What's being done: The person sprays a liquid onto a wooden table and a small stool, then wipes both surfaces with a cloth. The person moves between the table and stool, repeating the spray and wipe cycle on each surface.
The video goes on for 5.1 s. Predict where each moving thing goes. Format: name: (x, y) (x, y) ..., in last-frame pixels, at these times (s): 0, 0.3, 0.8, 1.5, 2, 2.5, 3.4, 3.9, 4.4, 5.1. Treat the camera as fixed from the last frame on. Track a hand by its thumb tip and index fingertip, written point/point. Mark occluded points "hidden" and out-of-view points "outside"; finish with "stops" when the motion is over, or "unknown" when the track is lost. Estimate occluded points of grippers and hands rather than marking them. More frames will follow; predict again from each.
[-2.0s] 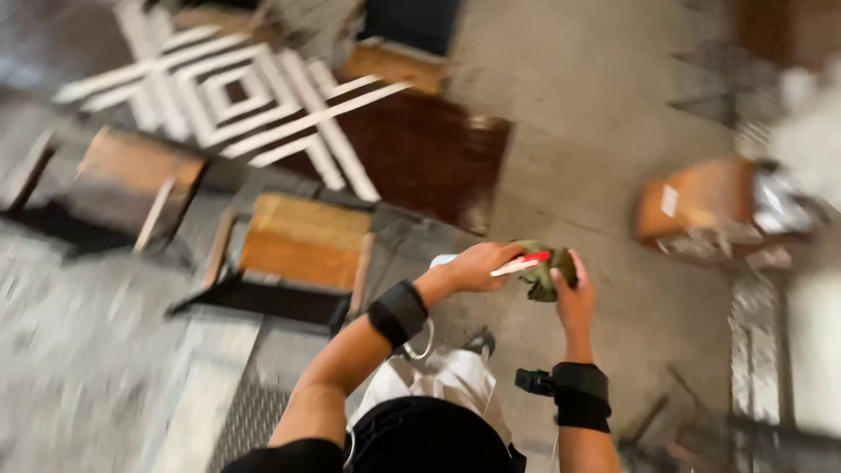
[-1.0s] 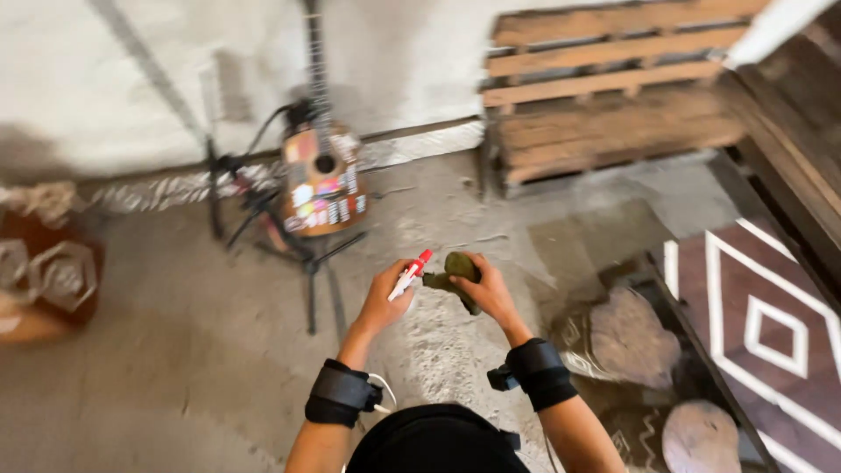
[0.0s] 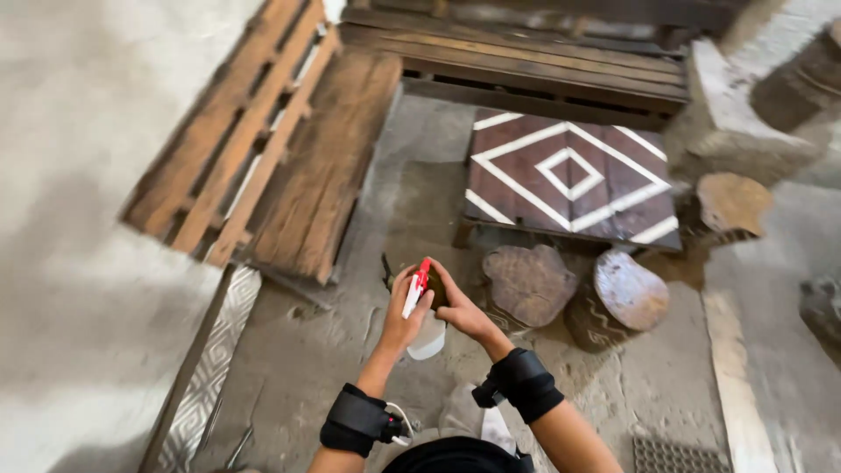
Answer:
white spray bottle with red nozzle: (420, 310) (488, 260) (554, 202) (532, 115) (536, 134) (514, 141) (533, 111) (534, 119) (525, 123) (526, 119)
olive green cloth: (431, 285) (461, 244) (549, 181) (519, 117) (495, 133) (478, 134) (489, 113) (491, 112) (484, 137) (490, 126)
left hand: (430, 295)/(423, 274) (503, 264)/(486, 223) (534, 174)/(544, 173) (521, 120)/(513, 121) (493, 128)/(492, 122) (478, 136)/(473, 129) (502, 120)/(505, 116) (489, 118)/(499, 118) (479, 144)/(490, 144) (483, 130)/(494, 131)
right hand: (438, 315)/(428, 259) (474, 283)/(487, 222) (548, 206)/(559, 164) (533, 118)/(547, 88) (536, 133)/(531, 122) (512, 142)/(511, 134) (531, 117)/(542, 102) (531, 121)/(538, 114) (522, 125)/(527, 118) (522, 123)/(527, 114)

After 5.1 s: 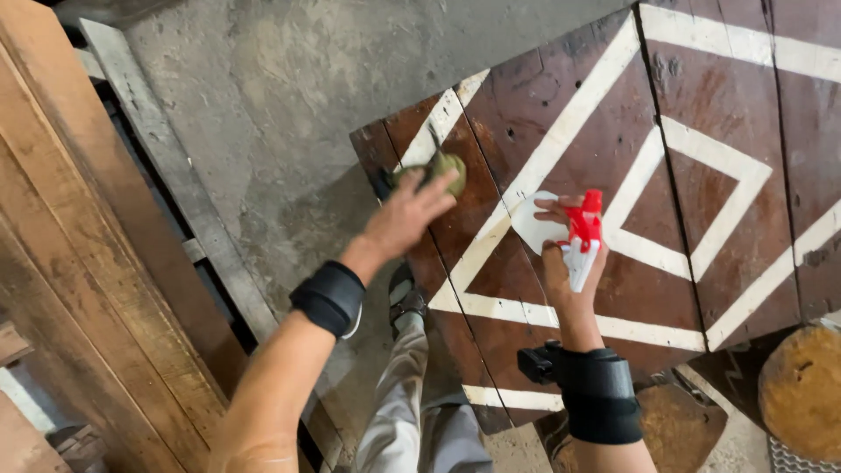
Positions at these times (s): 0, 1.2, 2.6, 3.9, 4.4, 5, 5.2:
white spray bottle with red nozzle: (565, 233) (578, 265) (569, 414) (579, 441) (595, 399) (629, 253) (673, 224)
olive green cloth: (427, 176) (495, 222) (476, 322) (521, 330) (515, 306) (479, 109) (492, 91)
left hand: (419, 203)/(449, 193) (485, 249)/(517, 251) (475, 347)/(495, 337) (518, 359)/(540, 350) (506, 329)/(535, 321) (485, 140)/(507, 119) (507, 122)/(523, 102)
right hand: (554, 247)/(560, 201) (568, 283)/(574, 230) (565, 426)/(561, 381) (579, 455)/(577, 422) (589, 414)/(589, 376) (622, 266)/(628, 222) (656, 237)/(690, 197)

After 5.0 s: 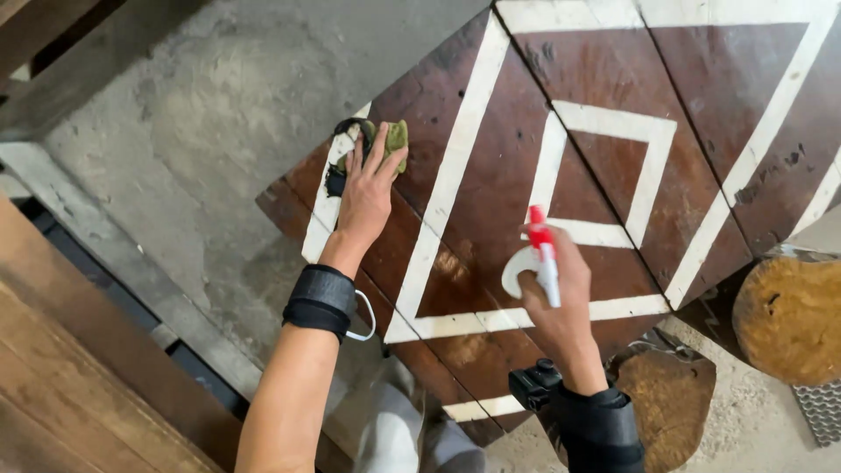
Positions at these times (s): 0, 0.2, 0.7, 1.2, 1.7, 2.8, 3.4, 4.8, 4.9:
white spray bottle with red nozzle: (536, 260) (567, 223) (574, 211) (573, 208) (576, 216) (611, 349) (721, 303) (706, 373) (700, 394)
olive green cloth: (374, 147) (384, 125) (438, 144) (456, 48) (500, 126) (483, 233) (567, 200) (574, 240) (581, 270)
left hand: (390, 174)/(404, 149) (408, 150)/(418, 127) (424, 170)/(461, 169) (456, 76)/(481, 60) (492, 157)/(519, 154) (489, 266)/(514, 248) (575, 225)/(594, 219) (568, 267)/(588, 270) (584, 300)/(595, 298)
right hand: (533, 274)/(527, 230) (558, 237)/(574, 194) (561, 211)/(583, 186) (559, 209)/(578, 183) (564, 212)/(577, 187) (606, 352)/(601, 325) (706, 308)/(742, 278) (691, 375)/(719, 347) (690, 401)/(712, 368)

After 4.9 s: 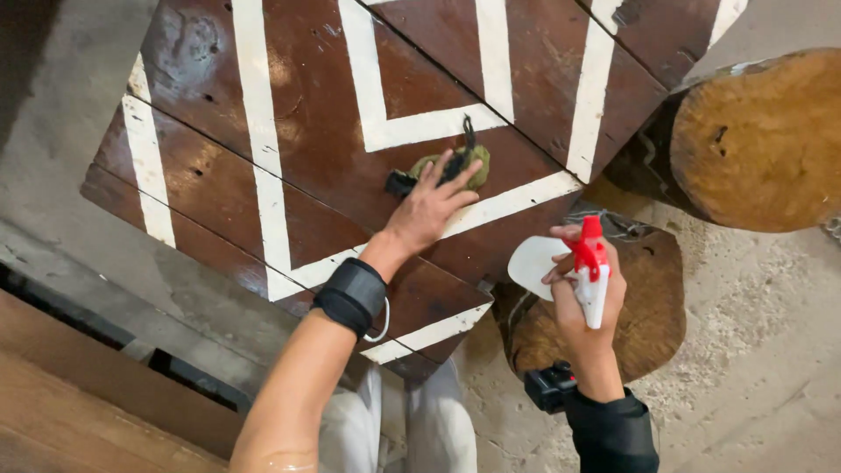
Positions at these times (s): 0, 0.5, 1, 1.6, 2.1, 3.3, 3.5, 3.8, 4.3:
white spray bottle with red nozzle: (568, 269) (529, 331) (506, 342) (571, 359) (594, 347) (565, 218) (530, 191) (448, 160) (407, 88)
olive green cloth: (447, 169) (445, 221) (334, 165) (481, 244) (548, 182) (407, 239) (402, 269) (383, 279) (395, 254)
left hand: (460, 203)/(474, 196) (439, 247)/(454, 246) (332, 198)/(362, 188) (468, 277)/(511, 256) (536, 202)/(580, 191) (425, 311)/(424, 252) (434, 372)/(427, 281) (431, 338)/(387, 267) (381, 262)/(406, 238)
right hand: (562, 280)/(572, 235) (523, 339)/(521, 302) (498, 348)/(498, 311) (565, 371)/(568, 339) (584, 356)/(594, 322) (556, 216)/(594, 183) (523, 185)/(567, 151) (447, 141)/(484, 99) (390, 10)/outside

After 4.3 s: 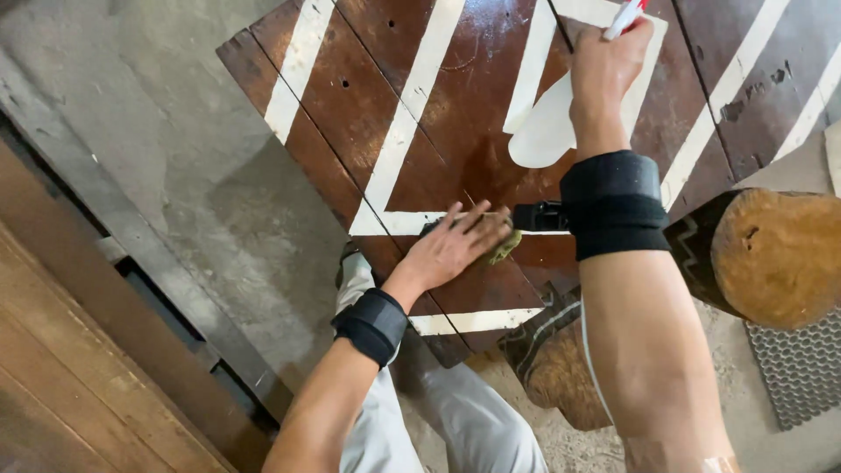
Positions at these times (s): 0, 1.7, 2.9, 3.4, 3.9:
white spray bottle with red nozzle: (565, 99) hidden (547, 77) (557, 72) (558, 90)
olive green cloth: (486, 236) (466, 69) hidden hidden hidden
left hand: (465, 241)/(506, 225) (454, 87)/(476, 53) unknown

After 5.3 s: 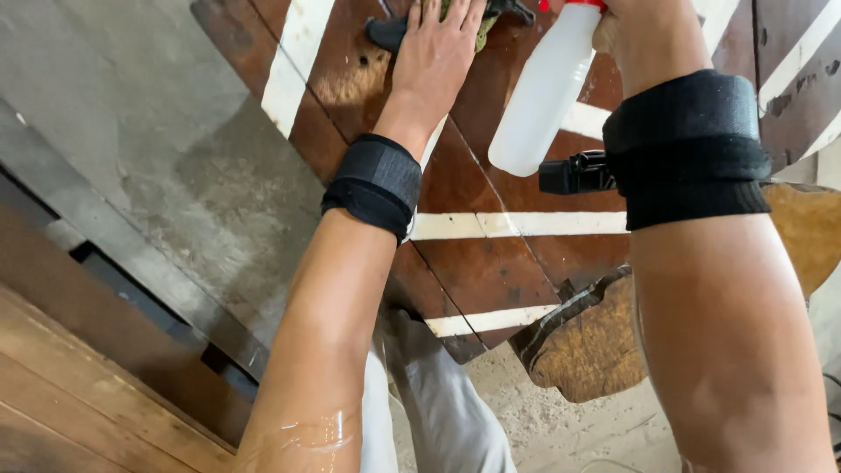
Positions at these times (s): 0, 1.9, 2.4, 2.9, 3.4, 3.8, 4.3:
white spray bottle with red nozzle: (547, 81) (515, 85) (547, 60) (580, 33) (540, 156) (549, 245) (599, 234)
olive green cloth: (453, 22) (404, 41) outside outside (469, 87) (471, 178) (476, 141)
left hand: (454, 38)/outside (390, 65)/(422, 33) outside outside (446, 119)/(493, 94) (452, 202)/(497, 181) (448, 166)/(497, 134)
right hand: (625, 26)/(618, 42) outside unknown

